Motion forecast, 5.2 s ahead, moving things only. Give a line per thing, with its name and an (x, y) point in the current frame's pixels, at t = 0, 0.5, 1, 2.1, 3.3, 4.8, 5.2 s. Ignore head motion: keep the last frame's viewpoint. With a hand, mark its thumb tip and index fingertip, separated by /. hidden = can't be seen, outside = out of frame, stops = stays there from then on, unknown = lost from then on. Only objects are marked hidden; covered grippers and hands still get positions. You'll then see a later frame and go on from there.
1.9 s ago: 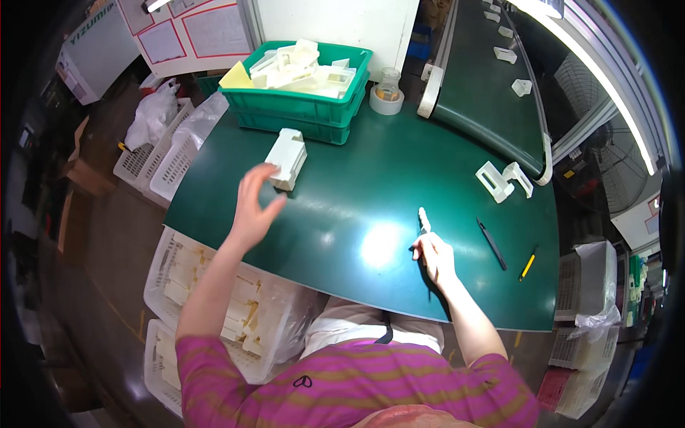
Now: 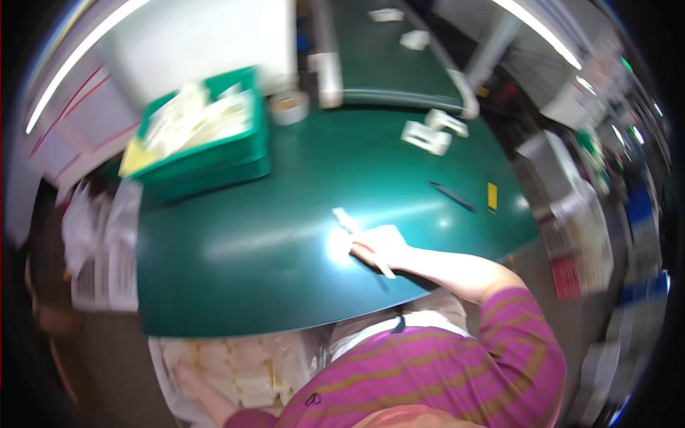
wooden stick with white cloth tip: (362, 242) (449, 146) (456, 202) (455, 212) (450, 212) (436, 206) (455, 126)
black deburring tool: (454, 197) (454, 197) hidden (433, 205) (460, 202) stops
white plastic bracket: (426, 138) (437, 140) (436, 233) (420, 216) (431, 219) (190, 296) (190, 296)
left hand: (183, 356)/(179, 356) (180, 310)/(171, 296) (427, 217)/(439, 227) (411, 212)/(413, 205) (428, 223)/(428, 214) (229, 231)/(196, 225) (401, 288)/(400, 255)
right hand: (356, 249)/(359, 247) (424, 154)/(439, 132) (446, 228)/(437, 200) (440, 212)/(437, 197) (436, 216)/(438, 219) (424, 210)/(423, 216) (441, 136)/(447, 124)

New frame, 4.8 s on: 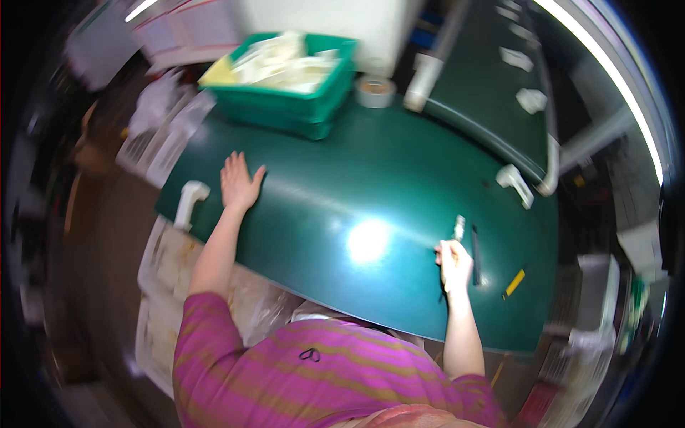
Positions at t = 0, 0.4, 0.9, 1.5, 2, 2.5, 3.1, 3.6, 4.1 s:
wooden stick with white cloth tip: (454, 246) (513, 181) (416, 235) (460, 248) (462, 281) (461, 283) (490, 271) (460, 283) (453, 278)
black deburring tool: (475, 255) (475, 255) (475, 255) (464, 259) (453, 263) (450, 267) (471, 271) (489, 274) (489, 274)
white plastic bracket: (516, 184) (511, 179) (422, 257) (415, 269) (424, 264) (427, 266) (425, 258) (422, 248) (421, 245)
left hand: (263, 172)/(239, 155) (373, 300)/(391, 270) (409, 259)/(415, 221) (409, 243)/(423, 250) (420, 245)/(432, 251) (424, 249)/(433, 254) (422, 244)/(435, 246) (419, 241)/(430, 236) (415, 239)/(426, 235)
right hand: (440, 243)/(436, 249) (494, 183)/(506, 175) (415, 239)/(419, 237) (450, 249)/(457, 242) (453, 272)/(459, 255) (451, 276)/(456, 260) (479, 265)/(488, 253) (463, 266)/(447, 279) (451, 263)/(441, 278)

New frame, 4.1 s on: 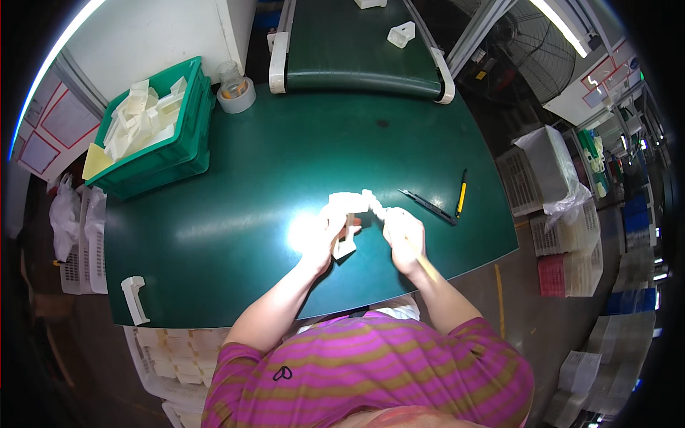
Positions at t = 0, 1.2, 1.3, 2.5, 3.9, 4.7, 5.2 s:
wooden stick with white cloth tip: (397, 231) (415, 223) (408, 220) (384, 228) (431, 199) (409, 217) (391, 215)
black deburring tool: (430, 208) (430, 208) (430, 208) (430, 208) (417, 199) (397, 214) (376, 212)
white plastic bracket: (346, 223) (350, 223) (351, 221) (134, 230) stops
white plastic bracket: (401, 34) (401, 34) (401, 34) (401, 34) (350, 212) (357, 218) (358, 226)
left hand: (340, 216)/(351, 204) (348, 219)/(358, 207) (358, 225)/(362, 205) (253, 213)/(246, 182) (342, 201)/(356, 190) (339, 205)/(360, 198) (349, 214)/(363, 205)
right hand: (387, 219)/(387, 237) (419, 201)/(413, 233) (411, 202)/(421, 232) (373, 220)/(372, 236) (406, 204)/(416, 186) (390, 217)/(391, 210) (375, 212)/(373, 203)

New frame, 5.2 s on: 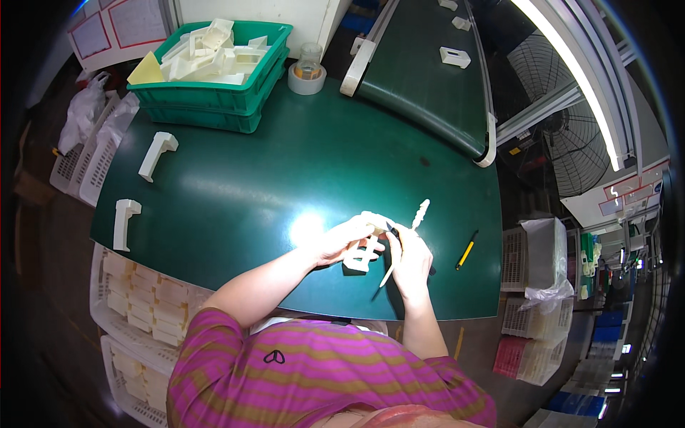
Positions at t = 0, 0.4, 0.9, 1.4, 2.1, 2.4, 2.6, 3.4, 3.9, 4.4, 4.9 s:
wooden stick with white cloth tip: (406, 243) (406, 247) (416, 246) (429, 236) (409, 255) (404, 252) (399, 253) (395, 253) (405, 256) (397, 250) (406, 243)
black deburring tool: (396, 234) (397, 236) (410, 236) (411, 232) (427, 243) stops
white plastic bracket: (364, 242) (362, 243) (363, 246) (364, 242) (356, 227) stops
left hand: (370, 228)/(382, 224) (374, 238)/(382, 226) (366, 255)/(384, 238) (374, 242)/(382, 227) (359, 233)/(369, 215) (358, 234)/(369, 216) (358, 234)/(367, 215) (358, 236)/(369, 217) (365, 232)/(373, 224) (364, 228)/(367, 216) (365, 227)/(370, 214)
right hand: (392, 235)/(394, 226) (392, 239)/(394, 231) (405, 236)/(410, 233) (417, 228)/(421, 212) (412, 241)/(396, 253) (401, 237)/(391, 245) (395, 242)/(387, 248) (386, 235)/(380, 244) (412, 240)/(393, 258) (412, 232)/(400, 262) (420, 226)/(407, 252)

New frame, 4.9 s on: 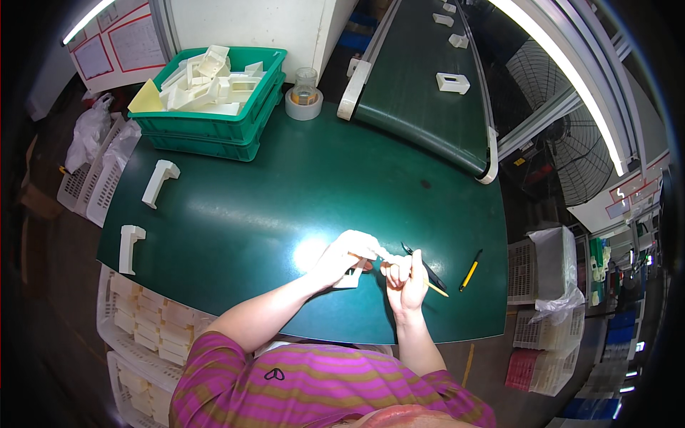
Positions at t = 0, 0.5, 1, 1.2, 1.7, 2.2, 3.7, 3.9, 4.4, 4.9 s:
wooden stick with white cloth tip: (407, 269) (410, 259) (402, 265) (399, 265) (398, 264) (402, 271) (392, 263) (380, 266) stops
white plastic bracket: (355, 258) (355, 258) (356, 258) (356, 258) (356, 258) (355, 262) (343, 243) (344, 247) (343, 248) (348, 244)
left hand: (365, 254)/(370, 241) (365, 255)/(369, 243) (365, 255)/(370, 242) (364, 257)/(370, 247) (364, 255)/(369, 244) (362, 261)/(371, 250) (342, 230)/(357, 230) (340, 230)/(356, 231) (340, 229)/(355, 227) (337, 224)/(359, 228)
right hand: (421, 250)/(408, 278) (425, 250)/(410, 266) (412, 255)/(395, 268) (410, 254)/(392, 268) (409, 254)/(392, 270) (413, 255)/(396, 275) (389, 262)/(381, 273) (377, 263)/(371, 272) stops

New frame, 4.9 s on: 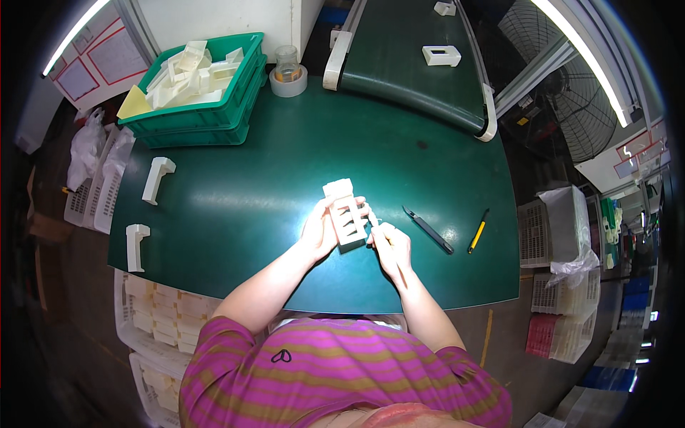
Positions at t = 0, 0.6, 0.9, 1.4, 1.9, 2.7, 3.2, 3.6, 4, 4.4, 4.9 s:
wooden stick with white cloth tip: (381, 235) (379, 233) (378, 232) (379, 230) (380, 232) (433, 71) (425, 156) (407, 245) (429, 236) (410, 249) (408, 249)
black deburring tool: (430, 232) (430, 232) (430, 232) (430, 232) (430, 232) (430, 232) (430, 232) (430, 232) (412, 233) (397, 232) (396, 234)
white plastic bracket: (345, 213) (211, 165) (187, 193) (171, 197) (163, 179) (163, 185) stops
white plastic bracket: (441, 56) (441, 56) (441, 56) (441, 56) (441, 56) (440, 61) (374, 146) (353, 243) (363, 244) (368, 246) (370, 243)
left hand: (332, 195)/(356, 196) (213, 156)/(203, 148) (192, 200)/(179, 180) (189, 218)/(189, 207) (191, 190)/(189, 165) (301, 197)/(299, 176) (312, 198)/(308, 174) (373, 235)/(372, 198) (362, 221)/(378, 210) (367, 226)/(377, 216) (369, 228)/(376, 217)
right hand: (374, 230)/(371, 240) (374, 228)/(373, 239) (373, 228)/(373, 238) (372, 228)/(373, 239) (373, 231)/(375, 240) (421, 74)/(433, 56) (406, 138)/(400, 127) (391, 241)/(389, 231) (414, 234)/(421, 231) (402, 240)/(401, 227) (399, 239)/(400, 228)

